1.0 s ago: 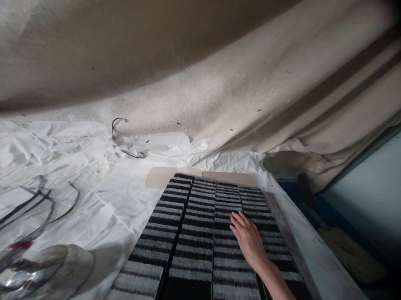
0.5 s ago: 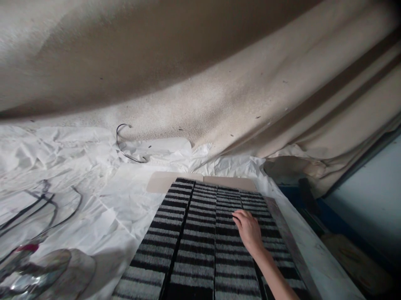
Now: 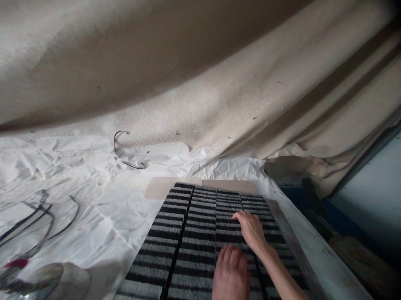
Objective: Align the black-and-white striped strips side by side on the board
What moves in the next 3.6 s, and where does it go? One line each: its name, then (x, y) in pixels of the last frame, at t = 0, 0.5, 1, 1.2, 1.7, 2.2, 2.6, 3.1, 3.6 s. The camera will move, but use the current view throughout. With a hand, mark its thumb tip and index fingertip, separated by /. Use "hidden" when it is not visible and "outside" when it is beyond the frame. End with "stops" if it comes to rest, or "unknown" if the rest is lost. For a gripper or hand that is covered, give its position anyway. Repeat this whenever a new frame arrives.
black-and-white striped strip: (234, 249) (234, 245) (234, 246) (236, 246) (235, 250) (236, 248) (235, 249) (236, 272) (235, 251)
left hand: (251, 277)/(250, 260) (244, 235)/(234, 218) (244, 242)/(234, 220) (244, 241)/(234, 219) (243, 237)/(234, 220) (230, 224)/(235, 224) (229, 222)/(233, 224) (229, 227)/(232, 225) (230, 226)/(233, 220)
right hand: (239, 219)/(232, 219) (238, 217)/(232, 220) (239, 215)/(231, 214) (248, 215)/(242, 210) (247, 245)/(238, 237) (246, 244)/(238, 240) (250, 243)/(243, 238) unknown

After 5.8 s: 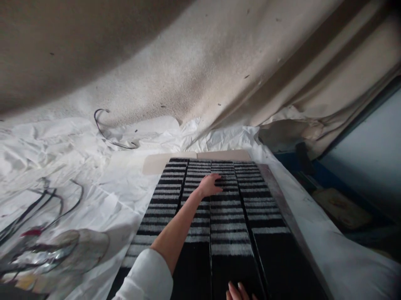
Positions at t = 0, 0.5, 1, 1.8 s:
black-and-white striped strip: (228, 222) (225, 225) (222, 228) (224, 248)
left hand: (221, 188)/(222, 176) (219, 188)/(219, 172) outside outside

